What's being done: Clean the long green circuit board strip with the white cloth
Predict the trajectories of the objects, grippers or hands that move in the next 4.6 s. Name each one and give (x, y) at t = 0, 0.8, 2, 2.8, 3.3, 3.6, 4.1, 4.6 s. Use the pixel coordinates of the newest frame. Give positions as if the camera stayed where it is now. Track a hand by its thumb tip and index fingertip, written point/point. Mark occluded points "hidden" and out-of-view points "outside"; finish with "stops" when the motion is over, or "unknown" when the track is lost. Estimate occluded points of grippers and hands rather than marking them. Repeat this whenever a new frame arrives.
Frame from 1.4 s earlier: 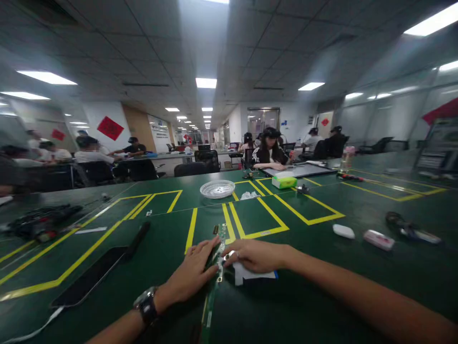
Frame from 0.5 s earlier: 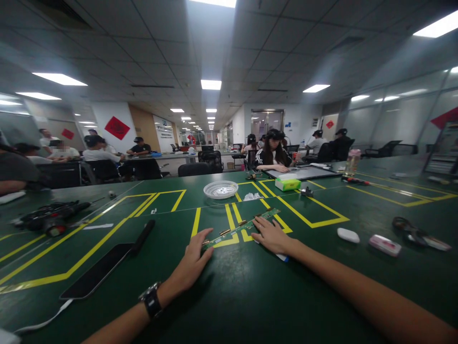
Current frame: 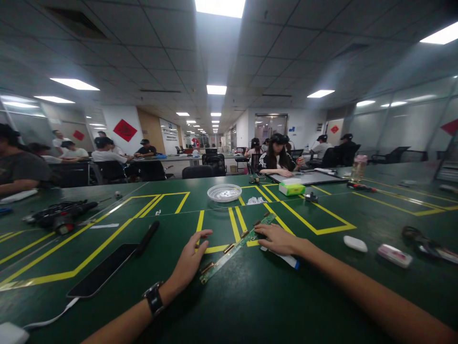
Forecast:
long green circuit board strip: (237, 247) (233, 292) (231, 294) (230, 294) (228, 295) (227, 293) (239, 255) (253, 230)
white cloth strip with blue end: (282, 256) (265, 245) (250, 278) (251, 279) (252, 280) (251, 280) (264, 248) (293, 243)
left hand: (207, 241)/(213, 233) (229, 274)/(231, 251) (230, 279)/(232, 251) (231, 282)/(233, 252) (230, 281)/(235, 251) (229, 281)/(233, 247) (216, 248)/(217, 237) (218, 251)/(219, 240)
right hand: (258, 241)/(253, 231) (264, 239)/(263, 238) (250, 272)/(237, 266) (248, 274)/(232, 269) (249, 272)/(231, 268) (248, 274)/(227, 260) (257, 241)/(250, 233) (277, 217)/(275, 217)

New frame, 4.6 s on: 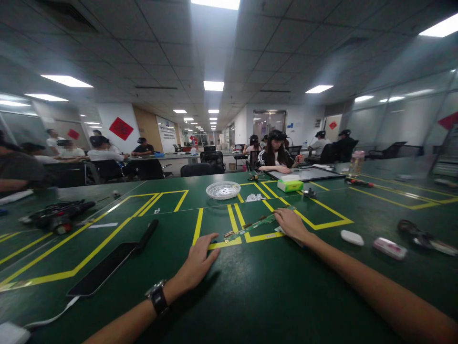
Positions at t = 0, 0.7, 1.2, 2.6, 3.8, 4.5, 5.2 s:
long green circuit board strip: (252, 226) (253, 223) (251, 223) (227, 282) (228, 284) stops
white cloth strip with blue end: (291, 238) (293, 239) (288, 236) (248, 235) (247, 260) stops
left hand: (218, 247)/(218, 236) (221, 252)/(223, 240) (213, 241)/(216, 233) (229, 270)/(229, 247) (230, 274)/(231, 245) unknown
right hand: (276, 213)/(273, 212) (275, 224)/(270, 215) (267, 219)/(267, 222) (252, 250)/(249, 250) (239, 253)/(236, 250) stops

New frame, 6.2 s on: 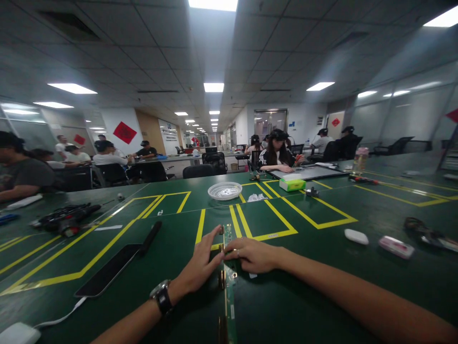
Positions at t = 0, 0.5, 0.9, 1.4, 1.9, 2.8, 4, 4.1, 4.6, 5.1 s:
long green circuit board strip: (229, 282) (246, 241) (247, 240) (244, 240) (235, 251) (221, 275) (227, 282) (227, 282) (227, 282) (226, 287)
white cloth strip with blue end: (252, 272) (287, 251) (287, 253) (289, 251) (286, 257) (260, 266) (248, 266) stops
left hand: (222, 251)/(220, 227) (222, 254)/(225, 236) (224, 257)/(229, 240) (225, 258)/(231, 241) (220, 249)/(223, 236) (224, 259)/(228, 245) (231, 272)/(231, 247) stops
right hand: (240, 261)/(221, 261) (267, 226)/(263, 225) (263, 228)/(260, 224) (261, 230)/(258, 221) (257, 238)/(249, 230) (251, 252)/(249, 247) (243, 262)/(231, 260) (242, 263)/(230, 261) (243, 268)/(229, 263) (243, 261)/(234, 254)

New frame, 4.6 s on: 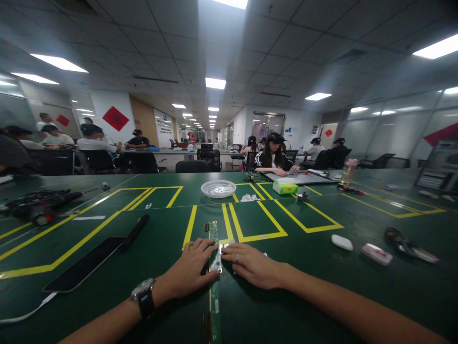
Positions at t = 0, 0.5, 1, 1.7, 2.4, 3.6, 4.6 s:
long green circuit board strip: (215, 282) (213, 286) (213, 290) (213, 284) (243, 228) (233, 267) (220, 277)
white cloth strip with blue end: (237, 267) (234, 265) (235, 263) (230, 271) (281, 251) (270, 230) (281, 250)
left hand: (219, 273)/(222, 248) (219, 272)/(221, 245) (219, 271)/(223, 247) (208, 245)/(212, 231) (201, 237)/(205, 228) (211, 253)/(215, 239) (215, 259)/(216, 242)
right hand: (233, 268)/(218, 262) (232, 261)/(224, 253) (234, 257)/(219, 251) (229, 276)/(211, 262) (260, 224)/(258, 223) (244, 241)/(235, 242) (262, 227)/(258, 231)

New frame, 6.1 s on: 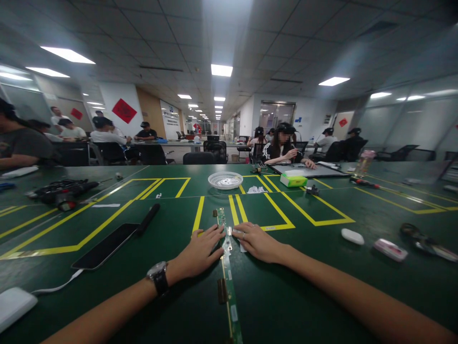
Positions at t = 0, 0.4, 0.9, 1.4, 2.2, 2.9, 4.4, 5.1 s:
long green circuit board strip: (227, 268) (225, 268) (224, 266) (228, 262) (247, 222) (245, 220) (222, 264) (223, 264)
white cloth strip with blue end: (242, 246) (243, 246) (246, 253) (252, 250) (284, 240) (285, 240) (279, 250) (239, 245)
left hand: (223, 250)/(228, 236) (223, 250)/(230, 236) (224, 255)/(235, 239) (217, 236)/(220, 221) (221, 246)/(226, 229) (222, 249)/(228, 230) (220, 245)/(220, 229) (222, 246)/(223, 231)
right hand: (240, 241)/(229, 234) (243, 243)/(227, 235) (244, 245)/(232, 242) (247, 239)/(233, 234) (270, 214)/(267, 213) (265, 217)/(263, 210) (265, 227)/(260, 229) (241, 241)/(226, 238)

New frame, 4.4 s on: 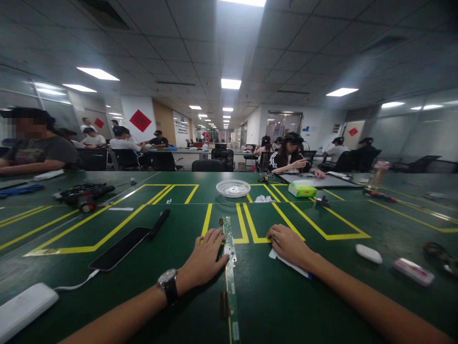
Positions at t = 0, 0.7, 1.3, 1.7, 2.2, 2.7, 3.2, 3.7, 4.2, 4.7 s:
long green circuit board strip: (230, 274) (231, 275) (230, 274) (229, 273) (227, 274) (226, 276) (226, 276) (255, 231) stops
white cloth strip with blue end: (289, 264) (247, 256) (247, 257) (248, 258) (250, 256) (252, 259) (265, 274) (290, 258) stops
left hand: (229, 254)/(229, 238) (230, 256)/(231, 240) (230, 256)/(231, 240) (230, 257)/(233, 240) (229, 256)/(233, 241) (232, 261)/(234, 244) (224, 243)/(223, 223) (224, 247)/(226, 227) (226, 253)/(229, 233) (226, 254)/(230, 234)
right hand: (274, 238)/(269, 240) (249, 251)/(235, 248) (249, 254)/(233, 249) (252, 254)/(233, 248) (255, 250)/(237, 246) (255, 250)/(236, 249) (248, 263)/(230, 256) (272, 230)/(269, 227) (268, 231)/(267, 224) (269, 231)/(267, 220)

